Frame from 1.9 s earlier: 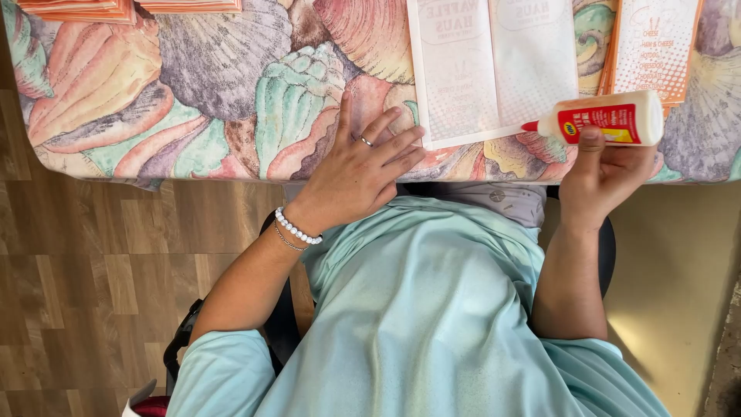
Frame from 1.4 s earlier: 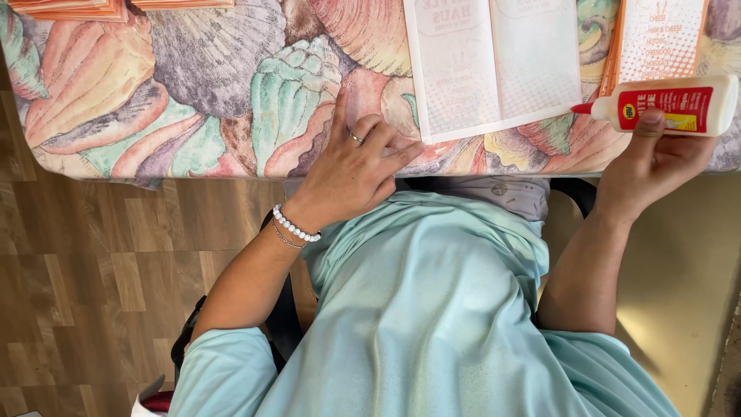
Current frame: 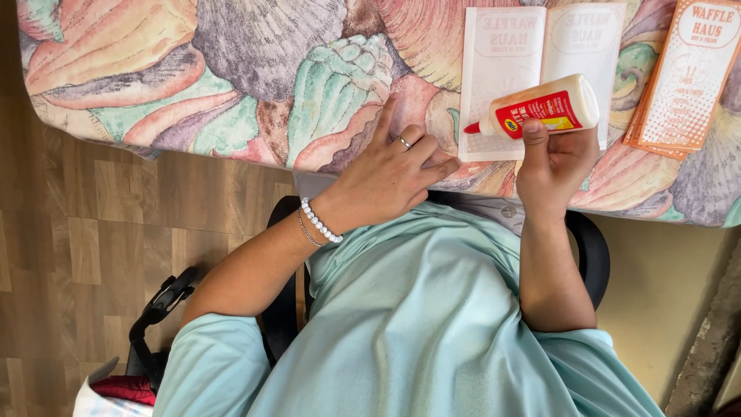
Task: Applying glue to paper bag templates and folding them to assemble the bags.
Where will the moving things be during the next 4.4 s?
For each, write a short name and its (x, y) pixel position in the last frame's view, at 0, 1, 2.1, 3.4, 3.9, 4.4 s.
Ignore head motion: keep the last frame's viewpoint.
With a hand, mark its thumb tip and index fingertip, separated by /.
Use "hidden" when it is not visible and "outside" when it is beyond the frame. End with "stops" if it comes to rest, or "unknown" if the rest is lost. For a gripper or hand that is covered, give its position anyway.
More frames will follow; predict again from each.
white glue bottle with red cap: (537, 111) (545, 7) outside outside stops
orange and white Waffle Haus paper bag: (541, 76) (514, 81) (557, 94) (577, 223) (585, 212) (594, 177)
left hand: (431, 187)/(457, 161) (430, 181)/(450, 159) (539, 26)/outside (555, 138)/(593, 172) (578, 222)/(659, 167) (578, 150)/(575, 144)
right hand: (531, 118)/(550, 99) (535, 13)/(555, 2) outside (700, 181)/(719, 132) (609, 207)/(619, 202) (650, 174)/outside

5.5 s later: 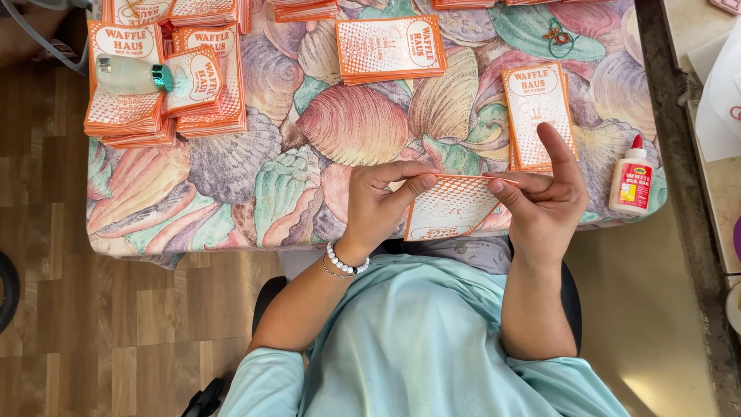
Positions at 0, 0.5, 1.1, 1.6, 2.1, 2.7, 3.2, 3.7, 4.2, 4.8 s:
orange and white Waffle Haus paper bag: (452, 205) (458, 211) (459, 213) (455, 219) (438, 171) (468, 199) (476, 201) (474, 202) (468, 197) (435, 196)
left hand: (433, 177)/(435, 171) (462, 187)/(458, 171) (458, 190)/(456, 185) (433, 193)/(430, 189) (375, 159)/(371, 152) (411, 179)/(408, 171) (410, 179)/(413, 175) (408, 180)/(409, 175) (403, 178)/(405, 173) (415, 171)/(419, 173)
right hand: (491, 181)/(549, 128) (486, 183)/(540, 133) (465, 190)/(532, 126) (473, 186)/(545, 124) (499, 217)/(506, 147) (502, 190)/(558, 133) (540, 184)/(596, 147) (539, 184)/(587, 141) (535, 179)/(574, 141) (421, 174)/(427, 171)

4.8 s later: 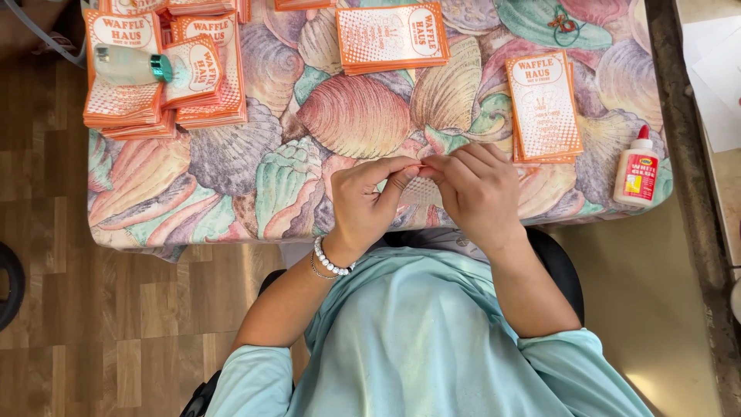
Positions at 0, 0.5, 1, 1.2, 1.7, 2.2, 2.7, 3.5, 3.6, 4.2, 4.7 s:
orange and white Waffle Haus paper bag: (435, 188) (449, 177) (459, 177) (446, 168) (438, 178) (400, 160) (419, 159) (530, 170) (563, 173) (613, 148) (593, 140)
left hand: (416, 162)/(419, 164) (426, 187)/(399, 144) (415, 159)/(409, 162) (395, 152)/(390, 151) (408, 159)/(401, 161) (348, 138)/(346, 140) (369, 138)/(366, 145) (454, 155)/(461, 160) (451, 157)/(463, 152) (482, 160)/(484, 186) (532, 201)/(526, 183)
right hand: (422, 165)/(427, 163) (442, 159)/(447, 166) (519, 150)/(513, 159) (616, 135)/(596, 136) (441, 152)/(438, 159) (577, 118)/(542, 142) (502, 126)/(513, 99) (573, 148)/(590, 91) (600, 105)/(605, 72) (619, 116)/(617, 74) (627, 120)/(614, 76)

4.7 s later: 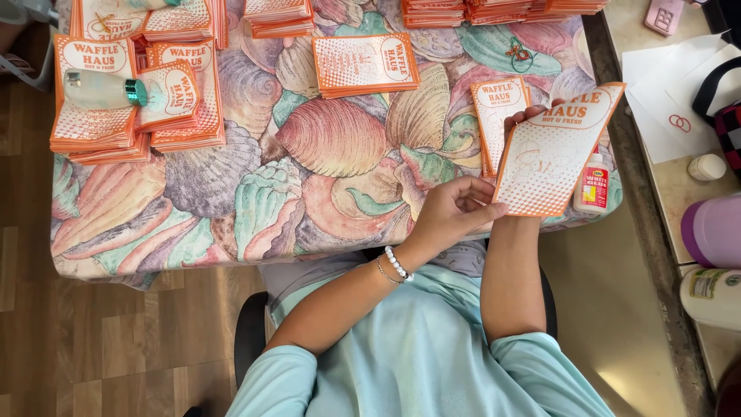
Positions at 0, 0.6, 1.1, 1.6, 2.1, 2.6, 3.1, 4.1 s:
orange and white Waffle Haus paper bag: (551, 154) (537, 206) (526, 209) (527, 203) (484, 208) (489, 218) (499, 213) (508, 131)
left hand: (502, 211)/(495, 195) (473, 210)/(470, 209) (457, 204)/(464, 205) (469, 202)/(468, 199) (429, 173)/(427, 188) (441, 187)/(441, 186) (438, 160)/(440, 159) (502, 130)/(493, 116)
right hand: (579, 136)/(565, 98) (619, 221)/(653, 186) (473, 207)/(475, 211) (472, 200)/(477, 209) (475, 188)/(479, 196) (541, 207)/(532, 210) (533, 165)/(542, 116) (510, 132)/(543, 116)

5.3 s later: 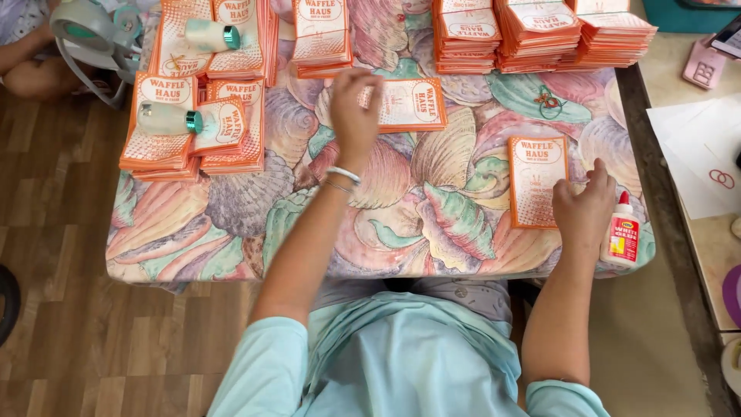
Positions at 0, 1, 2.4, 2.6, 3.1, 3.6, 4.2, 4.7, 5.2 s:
orange and white Waffle Haus paper bag: (322, 25) (322, 25) (325, 34) (324, 34) (326, 44) (398, 121) (433, 223) (432, 225) (442, 215)
left hand: (382, 81)/(382, 82) (320, 55)/(319, 58) (308, 33)/(319, 35) (306, 36)/(319, 33) (309, 31)/(318, 30) (328, 28)/(330, 27) (414, 243)/(415, 228) (393, 244)/(393, 239) (392, 216)/(390, 212)
right hand: (568, 185)/(600, 161) (557, 181)/(582, 171) (342, 76)/(332, 81) (337, 77)/(337, 79) (350, 75)/(341, 74) (433, 105)/(435, 114) (427, 240)/(423, 230) (431, 244)/(431, 232) (430, 247)/(443, 214)

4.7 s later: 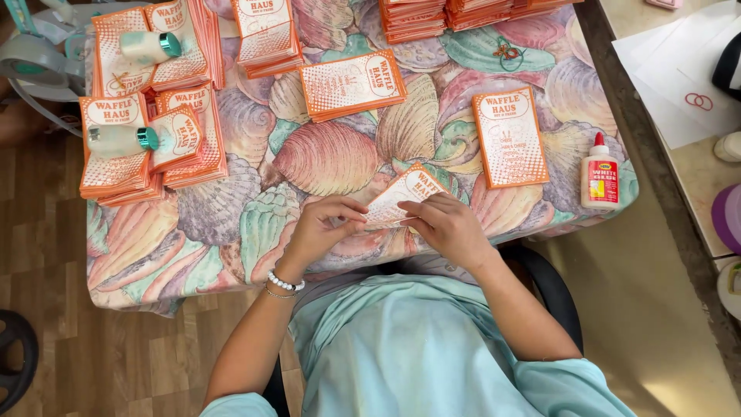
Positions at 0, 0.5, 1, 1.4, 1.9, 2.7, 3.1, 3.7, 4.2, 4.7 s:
white glue bottle with red cap: (600, 176) (600, 176) (600, 176) (600, 176) (600, 176) (600, 176) (595, 168) (637, 160) (416, 199) (406, 199)
orange and white Waffle Haus paper bag: (402, 199) (406, 187) (404, 170) (397, 174) (398, 176) (389, 172) (383, 168) stops
left hand: (366, 226)/(365, 221) (361, 197)/(359, 194) (367, 197)/(363, 196) (348, 194)/(342, 186) (371, 252)/(362, 210) (364, 277)/(360, 239) (363, 281)/(362, 240) (364, 281)/(366, 235) (361, 275)/(365, 234) (357, 272)/(366, 235)
right hand: (405, 219)/(402, 207) (398, 222)/(405, 186) (366, 197)/(370, 177) (409, 225)/(405, 232) (465, 203)/(455, 203) (413, 216)/(405, 203) (567, 170)/(593, 145) (620, 165)/(639, 170) (408, 210)/(418, 186) (383, 216)/(397, 187)

